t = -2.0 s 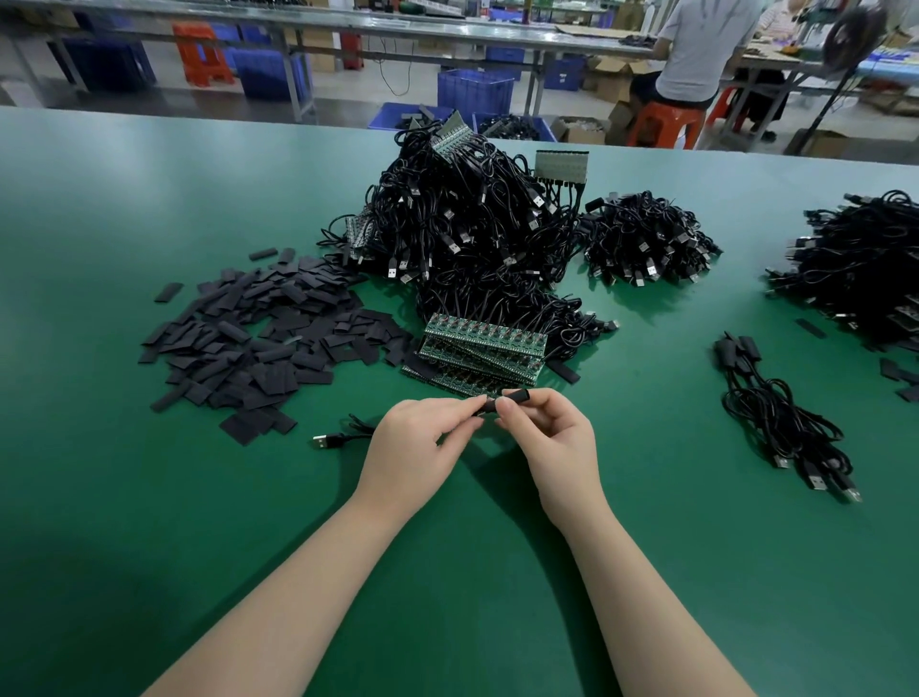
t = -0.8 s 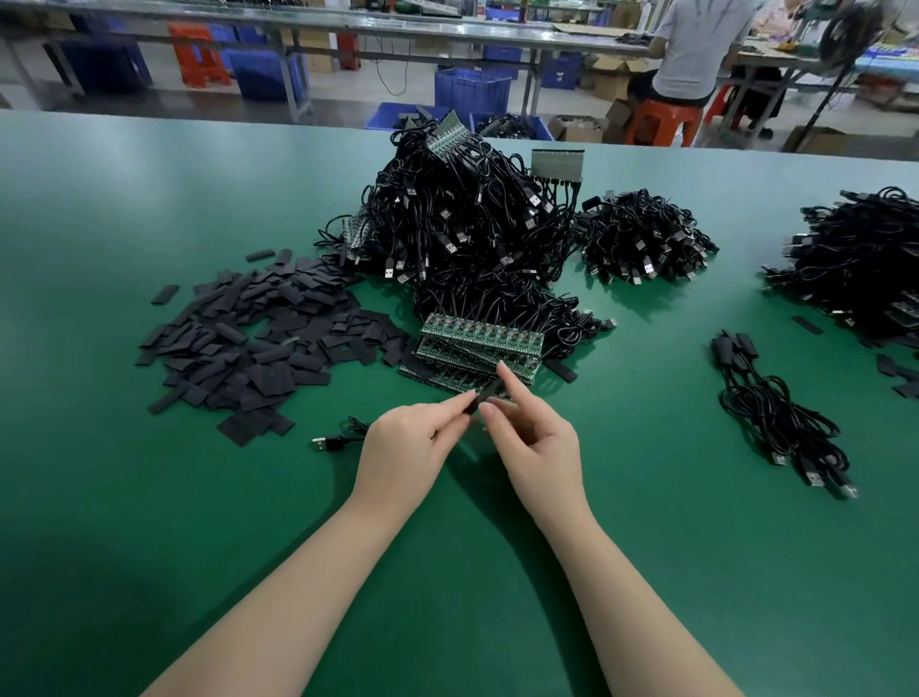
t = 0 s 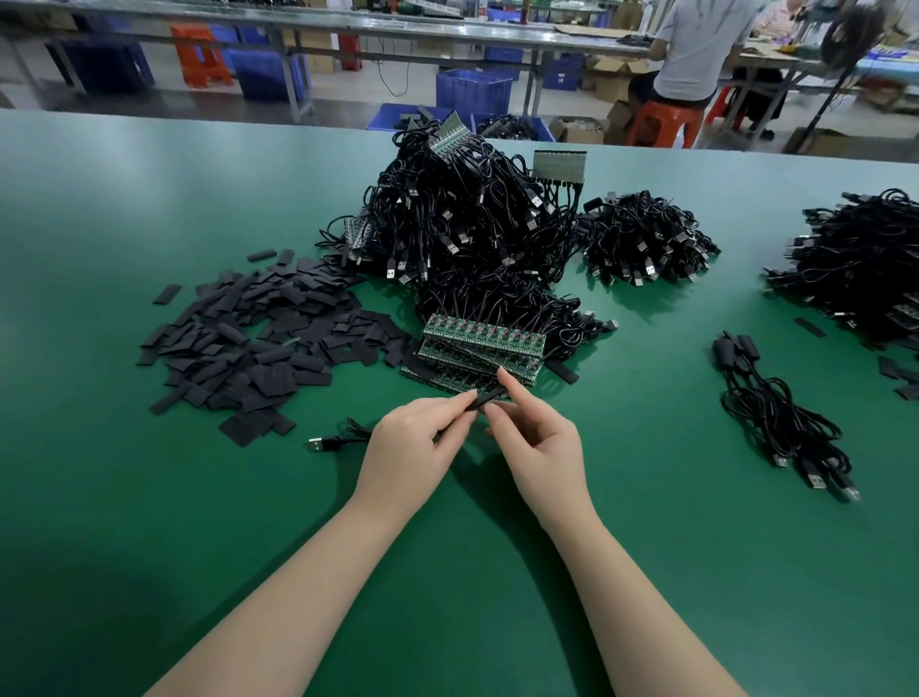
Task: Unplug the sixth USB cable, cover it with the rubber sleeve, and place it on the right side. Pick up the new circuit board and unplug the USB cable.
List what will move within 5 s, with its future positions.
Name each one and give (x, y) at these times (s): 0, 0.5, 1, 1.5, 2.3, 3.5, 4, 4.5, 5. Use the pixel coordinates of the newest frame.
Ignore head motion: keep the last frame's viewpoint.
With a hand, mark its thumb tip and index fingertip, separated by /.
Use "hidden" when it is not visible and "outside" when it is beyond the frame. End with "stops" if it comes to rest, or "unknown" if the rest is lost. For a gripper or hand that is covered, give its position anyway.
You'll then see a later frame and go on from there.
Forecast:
black USB cable: (355, 433) (354, 431) (360, 428) (470, 413) (743, 395) hidden hidden hidden hidden
black rubber sleeve: (488, 394) (488, 390) (500, 397) (544, 380) (731, 353) hidden hidden hidden hidden
green circuit board strip with cables: (484, 335) (484, 335) (484, 335) (484, 335) (484, 335) (678, 137) (458, 466) (458, 480) (469, 429)
left hand: (468, 415)/(471, 388) (466, 415)/(469, 387) (478, 415)/(475, 370) (478, 418)/(480, 402) (454, 398)/(467, 384) (456, 410)/(475, 395) (419, 375)/(446, 382) (452, 401)/(461, 385) (482, 436)/(470, 419)
right hand: (487, 409)/(497, 365) (494, 406)/(497, 371) (490, 407)/(503, 401) (496, 401)/(490, 395) (775, 388)/(778, 401) (744, 90)/(742, 124) (379, 505)/(441, 496) (460, 457)/(503, 407) (479, 403)/(509, 390)

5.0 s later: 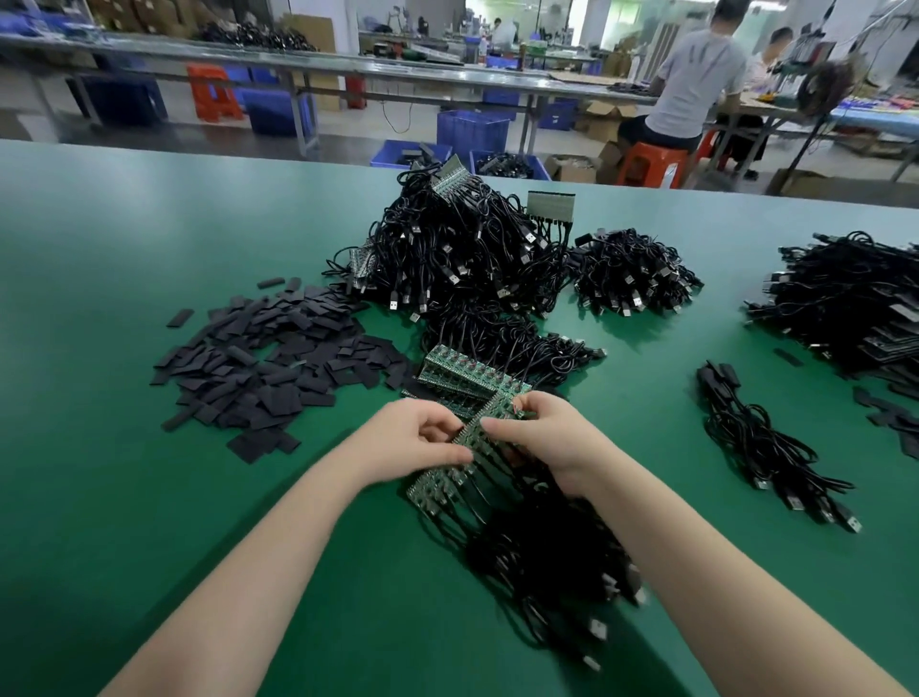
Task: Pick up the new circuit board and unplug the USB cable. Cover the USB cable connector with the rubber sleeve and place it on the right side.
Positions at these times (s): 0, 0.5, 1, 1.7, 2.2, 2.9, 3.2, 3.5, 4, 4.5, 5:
green circuit board strip with cables: (467, 444) (459, 424) (458, 436) (458, 447) (444, 453) (447, 441) stops
black USB cable: hidden (557, 545) (559, 548) (562, 550) (573, 470) (524, 460) (433, 417) (341, 465) (395, 446) (391, 446) (384, 448)
black rubber sleeve: hidden hidden hidden hidden hidden hidden hidden hidden hidden (350, 348) (440, 377)
left hand: (478, 455)/(467, 440) (488, 429)/(477, 409) (488, 439)/(487, 410) (487, 444)/(491, 431) (482, 443)/(494, 434) (502, 437)/(515, 403) (433, 373)/(447, 369) (449, 417)/(458, 405) (345, 354)/(342, 344) (343, 342)/(346, 333) (537, 423)/(539, 411)
right hand: (476, 424)/(504, 412) (499, 418)/(493, 429) (490, 431)/(499, 439) (495, 433)/(510, 441) (579, 282)/(587, 286) (529, 396)/(527, 404) (550, 452)/(571, 471) (505, 433)/(520, 421) (492, 446)/(489, 442) (498, 436)/(494, 434) (498, 444)/(504, 449)

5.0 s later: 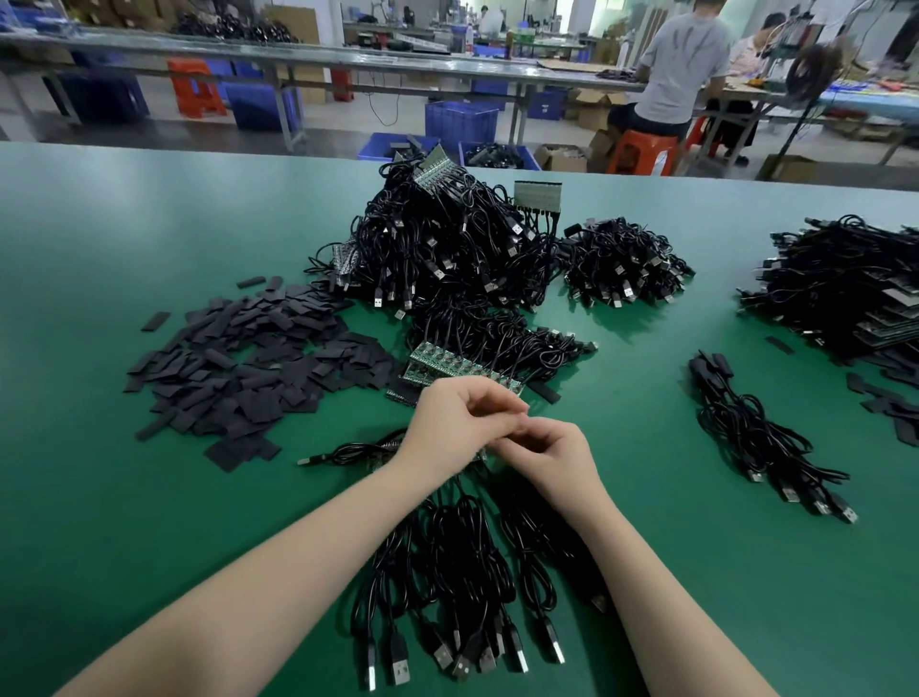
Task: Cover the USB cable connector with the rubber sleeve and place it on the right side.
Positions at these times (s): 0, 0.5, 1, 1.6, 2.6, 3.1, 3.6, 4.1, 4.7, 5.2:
black rubber sleeve: (426, 376) (540, 410) (530, 414) (514, 422) (515, 425) (535, 414) (539, 411) (526, 415) stops
left hand: (525, 422)/(527, 409) (468, 421)/(464, 409) (494, 420)/(497, 412) (493, 442)/(498, 414) (499, 433)/(504, 425) (497, 425)/(501, 391) (477, 429)/(495, 405) (487, 432)/(496, 405) stops
right hand: (486, 443)/(492, 448) (521, 405)/(509, 415) (515, 415)/(510, 406) (500, 426)/(502, 411) (498, 433)/(500, 415) (519, 417)/(517, 410) (524, 415)/(520, 402) (517, 421)/(513, 407) (515, 423)/(514, 414) (512, 426)/(509, 412)

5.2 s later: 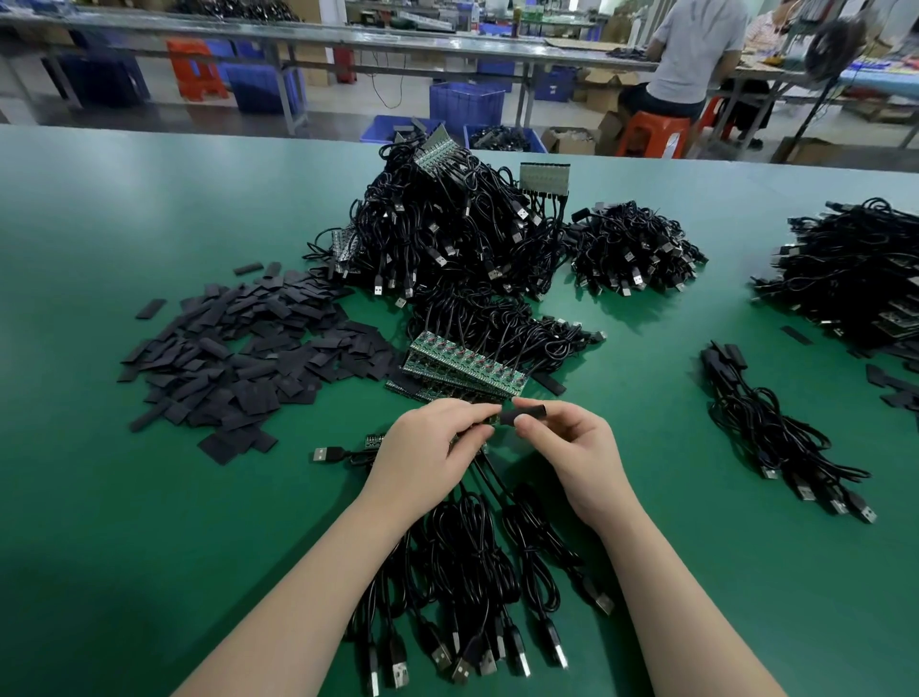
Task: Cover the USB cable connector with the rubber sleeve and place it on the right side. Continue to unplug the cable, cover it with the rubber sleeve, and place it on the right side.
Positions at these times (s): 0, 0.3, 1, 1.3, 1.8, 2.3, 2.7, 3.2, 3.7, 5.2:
black USB cable: (363, 456) (363, 455) (360, 446) (369, 444) (369, 441) (367, 442) (371, 441) (366, 439) (460, 435) (750, 441)
black rubber sleeve: (524, 414) (520, 414) (520, 415) (525, 411) (519, 408) (521, 415) (518, 416) (500, 402) (524, 404) hidden
left hand: (487, 424)/(501, 401) (488, 427)/(498, 398) (500, 428)/(492, 407) (495, 429)/(498, 402) (487, 426)/(491, 405) (489, 428)/(493, 411) (489, 430)/(493, 409) (483, 425)/(483, 402) (496, 435)/(492, 392) (457, 411)/(475, 385)
right hand: (514, 420)/(512, 406) (509, 424)/(508, 404) (510, 421)/(506, 409) (511, 418)/(510, 403) (504, 415)/(502, 401) (499, 421)/(495, 412) (493, 423)/(492, 423) (500, 418)/(513, 372) (503, 414)/(501, 434) (632, 365)/(649, 350)

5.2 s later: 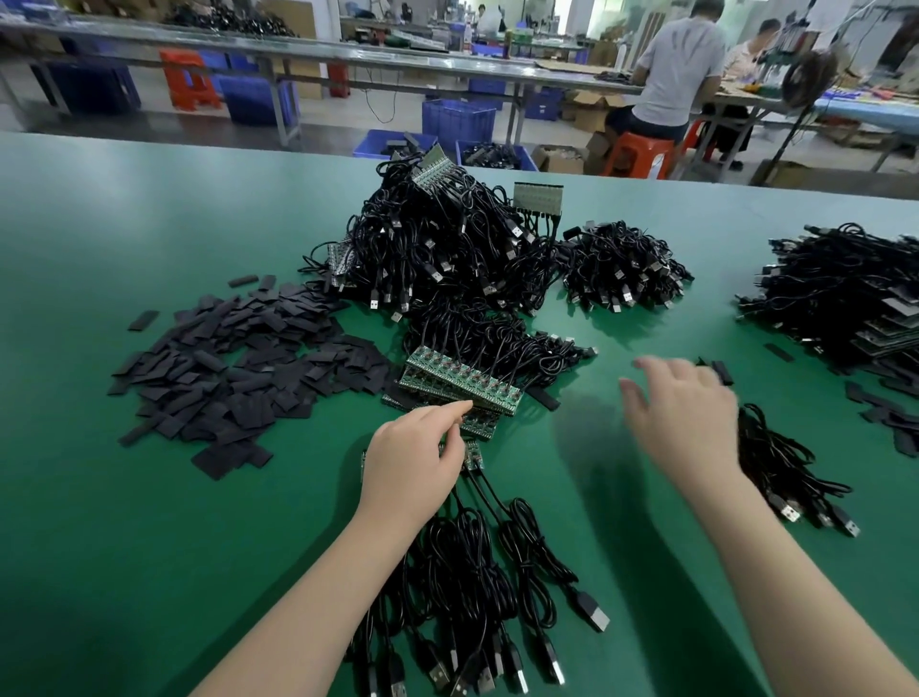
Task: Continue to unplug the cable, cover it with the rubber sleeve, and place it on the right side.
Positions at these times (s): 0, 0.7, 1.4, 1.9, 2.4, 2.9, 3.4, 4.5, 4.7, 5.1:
green circuit board strip with cables: (468, 457) (421, 458) (423, 462) (420, 466) (420, 466) (374, 471) stops
black USB cable: (534, 543) (534, 548) (537, 546) (533, 544) (573, 516) (390, 399) (371, 438) (380, 440) (359, 433) (357, 434)
black rubber sleeve: hidden hidden hidden hidden hidden hidden hidden (375, 341) (491, 427) (486, 441)
left hand: (454, 426)/(471, 400) (455, 427)/(471, 425) (463, 437)/(476, 437) (464, 444)/(478, 442) (465, 437)/(478, 432) (284, 373)/(309, 358) (367, 361)/(362, 344) (356, 341)/(361, 343) (468, 420)/(475, 421) (466, 439)/(471, 442)
right hand: (624, 382)/(640, 367) (469, 443)/(473, 451) (467, 448)/(493, 458) (475, 452)/(491, 460) (570, 386)/(570, 395) (494, 374)/(498, 373) (470, 447)/(479, 443) (473, 442)/(483, 445) (476, 443)/(484, 431) (474, 442)/(477, 440)

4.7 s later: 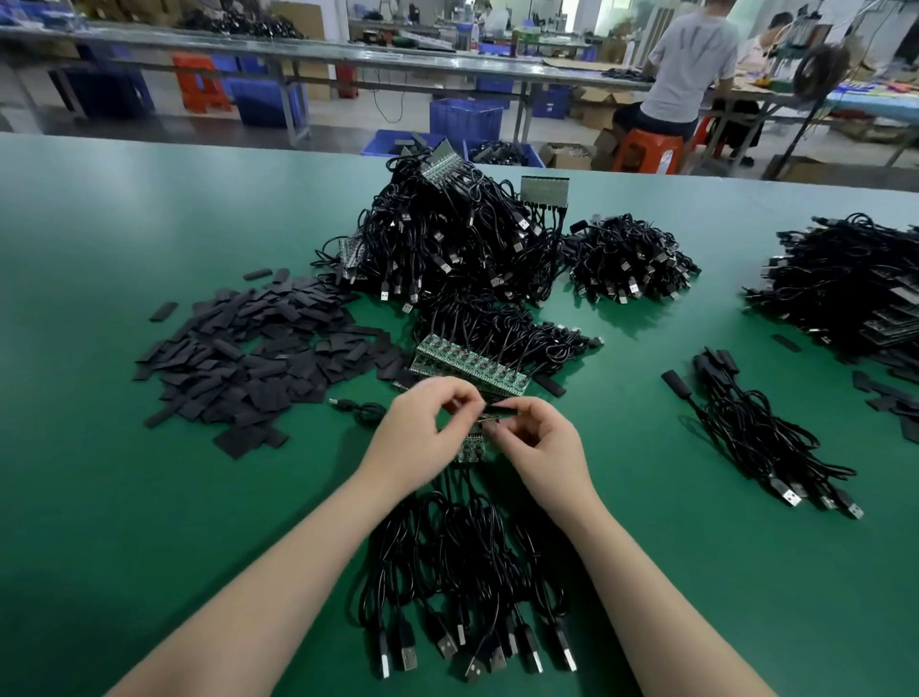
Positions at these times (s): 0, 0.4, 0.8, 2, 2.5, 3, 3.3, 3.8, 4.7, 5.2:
black rubber sleeve: (498, 410) (494, 424) (507, 405) (517, 415) (517, 411) (516, 414) (513, 409) stops
left hand: (476, 403)/(483, 403) (474, 422)/(479, 424) (493, 408)/(501, 395) (494, 425)/(506, 404) (498, 424)/(506, 403) (499, 425)/(505, 400) (499, 427)/(508, 405) (499, 424)/(508, 394) stops
right hand: (484, 426)/(492, 414) (482, 425)/(485, 422) (510, 408)/(513, 409) (502, 423)/(505, 401) (500, 424)/(506, 399) (501, 424)/(505, 406) (506, 417)/(511, 397) (510, 416)/(518, 390) (503, 420)/(502, 409) (498, 421)/(498, 427)

